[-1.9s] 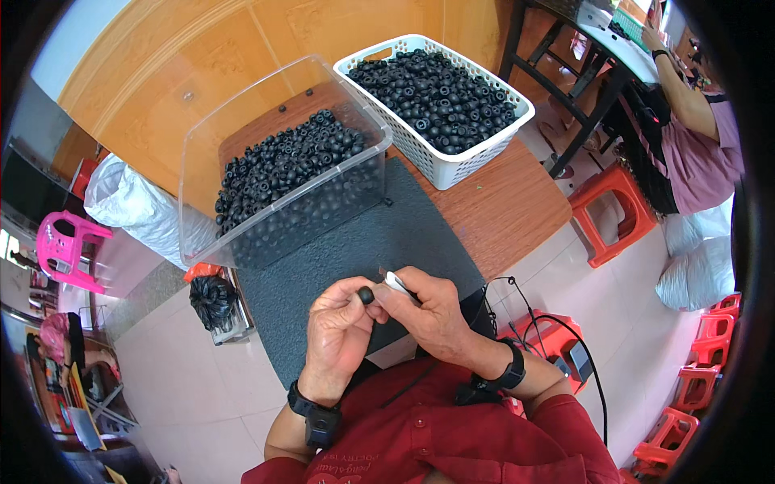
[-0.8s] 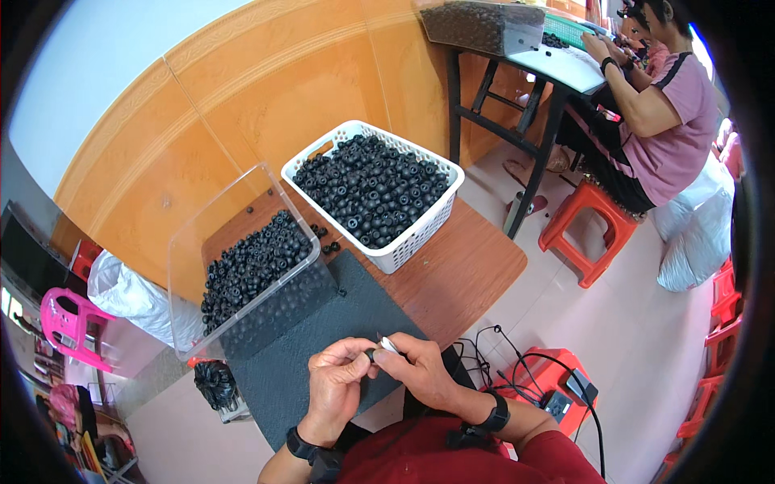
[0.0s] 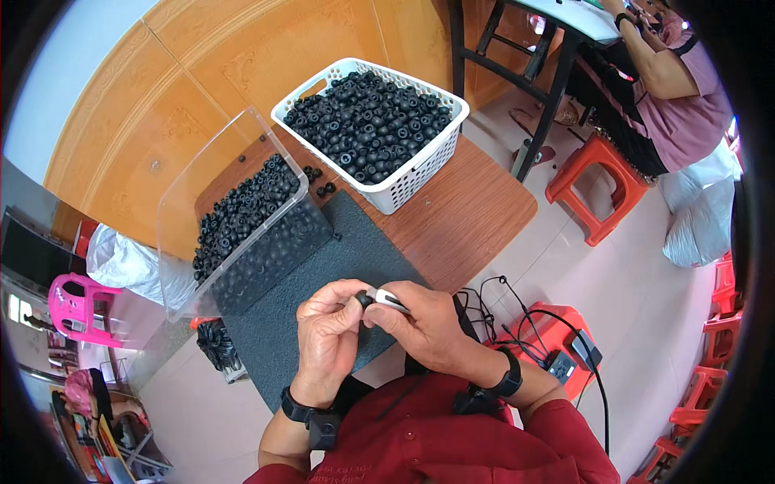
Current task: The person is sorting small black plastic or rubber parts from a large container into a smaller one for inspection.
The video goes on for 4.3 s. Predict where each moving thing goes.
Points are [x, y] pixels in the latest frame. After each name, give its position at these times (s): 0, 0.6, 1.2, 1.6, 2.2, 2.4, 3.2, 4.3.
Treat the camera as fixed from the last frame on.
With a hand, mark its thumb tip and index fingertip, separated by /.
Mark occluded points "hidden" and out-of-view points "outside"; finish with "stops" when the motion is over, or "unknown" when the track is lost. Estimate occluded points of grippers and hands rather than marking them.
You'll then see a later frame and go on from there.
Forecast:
white utility knife: [390, 300] [380, 305] [400, 294] [405, 290] [405, 294] [404, 292] [377, 300] [333, 320]
small black round part: [363, 299] [358, 302] [394, 156] hidden hidden hidden hidden hidden
small black round part: hidden hidden hidden hidden hidden hidden [255, 295] [313, 321]
left hand: [356, 299]/[364, 287] [351, 302]/[359, 290] [389, 160]/[390, 155] [267, 181]/[269, 175] [259, 267]/[272, 254] [258, 271]/[269, 259] [251, 300]/[261, 282] [303, 326]/[315, 311]
right hand: [372, 313]/[383, 306] [362, 320]/[380, 307] [393, 303]/[397, 303] [396, 302]/[398, 301] [394, 303]/[402, 303] [393, 302]/[402, 303] [371, 312]/[374, 312] [325, 333]/[335, 323]

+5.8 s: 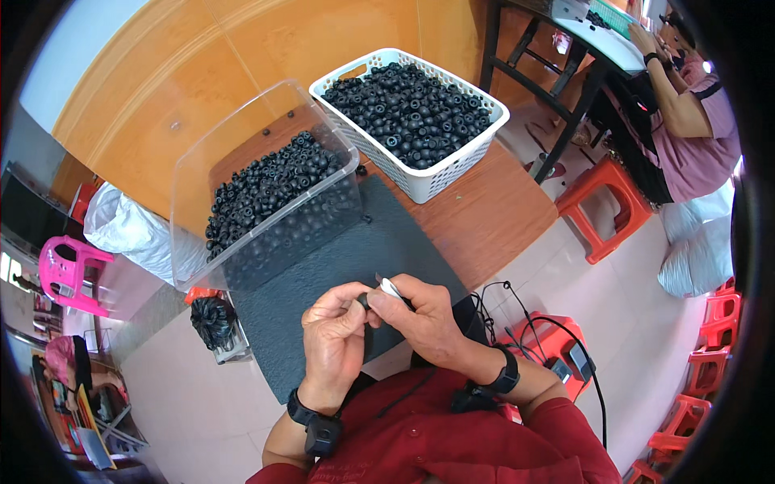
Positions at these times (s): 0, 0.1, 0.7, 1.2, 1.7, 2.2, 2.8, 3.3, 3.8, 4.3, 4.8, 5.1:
white utility knife: [391, 289] [397, 283] [407, 279] [411, 276] [410, 279] [413, 279] [344, 380] [362, 427] [389, 423] [410, 394] [407, 376] [412, 388]
small black round part: hidden hidden hidden hidden hidden [242, 221] [292, 402] [322, 443] [354, 434] [379, 401] [379, 386] [384, 394]
left hand: [357, 301]/[368, 289] [360, 299]/[370, 288] [371, 104]/[368, 104] [285, 191]/[289, 185] [293, 231]/[291, 216] [247, 225]/[252, 210] [293, 417]/[298, 386] [335, 452]/[318, 430] [365, 444]/[354, 421] [387, 412]/[379, 387] [384, 396]/[380, 375] [388, 401]/[386, 382]
right hand: [375, 298]/[379, 309] [382, 292]/[386, 306] [395, 285]/[405, 306] [399, 284]/[412, 304] [397, 286]/[408, 303] [402, 289]/[413, 308] [341, 395]/[340, 377] [340, 447]/[348, 430] [370, 439]/[384, 440] [397, 411]/[399, 413] [391, 390]/[390, 396] [400, 401]/[402, 405]

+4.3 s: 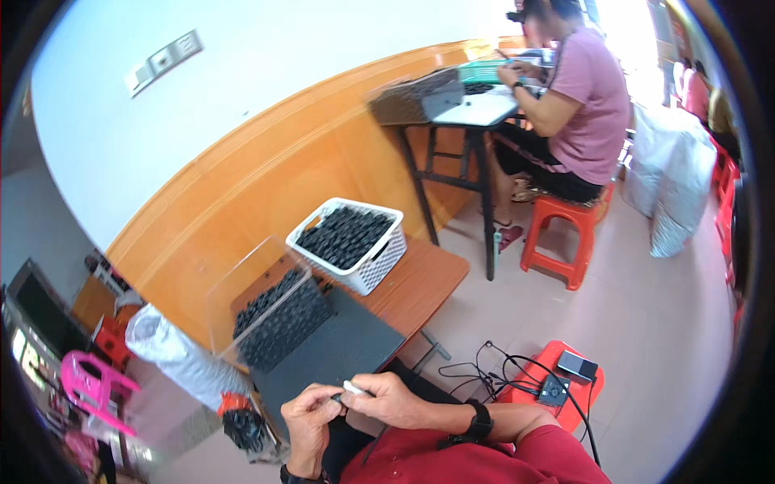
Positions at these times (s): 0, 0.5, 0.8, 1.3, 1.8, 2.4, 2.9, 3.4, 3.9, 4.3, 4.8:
white utility knife: [354, 388] [358, 386] [360, 390] [338, 386] [328, 389] [334, 380] [335, 372] [341, 381] [345, 356] [355, 349] [370, 348]
small black round part: [337, 398] [340, 395] [345, 399] [325, 397] [321, 396] [325, 388] [321, 378] [330, 375] [327, 365] [332, 356] [318, 264]
left hand: [341, 403]/[337, 391] [344, 400]/[342, 390] [347, 402]/[346, 393] [323, 400]/[328, 389] [314, 399]/[322, 388] [317, 388]/[326, 383] [315, 378]/[325, 373] [323, 372]/[332, 369] [326, 367]/[330, 360] [326, 356]/[335, 355] [311, 262]/[319, 265]
right hand: [346, 399]/[352, 407] [347, 394]/[353, 405] [352, 399]/[359, 407] [338, 389]/[342, 396] [329, 390]/[334, 398] [335, 384]/[336, 382] [327, 384]/[335, 361] [330, 389]/[346, 376] [331, 365]/[339, 368] [341, 354]/[347, 361] [358, 354]/[372, 362]

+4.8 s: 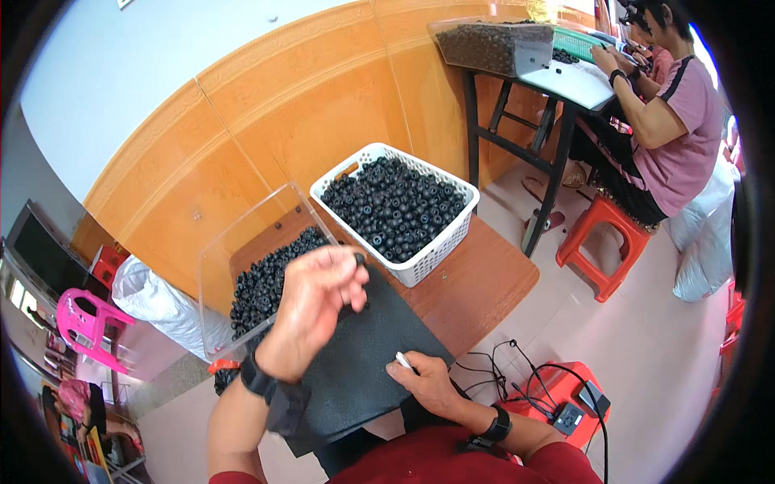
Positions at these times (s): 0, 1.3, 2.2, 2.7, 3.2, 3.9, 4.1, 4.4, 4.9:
white utility knife: [404, 362] [407, 363] [408, 365] [388, 386] [392, 375] [389, 374] [374, 373] [364, 375] [378, 367]
small black round part: hidden hidden hidden [348, 364] [364, 373] [342, 372] [342, 374] stops
left hand: [350, 257]/[358, 258] [267, 330]/[280, 322] [256, 336]/[261, 323] [336, 359]/[351, 333] [354, 377]/[367, 361] [338, 373]/[348, 365] [334, 375]/[348, 367] [337, 379]/[348, 370] [349, 384]/[347, 369]
right hand: [390, 369]/[404, 377] [393, 369]/[402, 377] [393, 372]/[400, 378] [368, 384]/[366, 367] [370, 383]/[372, 370] [372, 384]/[372, 370] [372, 381]/[372, 376] [361, 382]/[361, 379] [363, 378]/[369, 378]

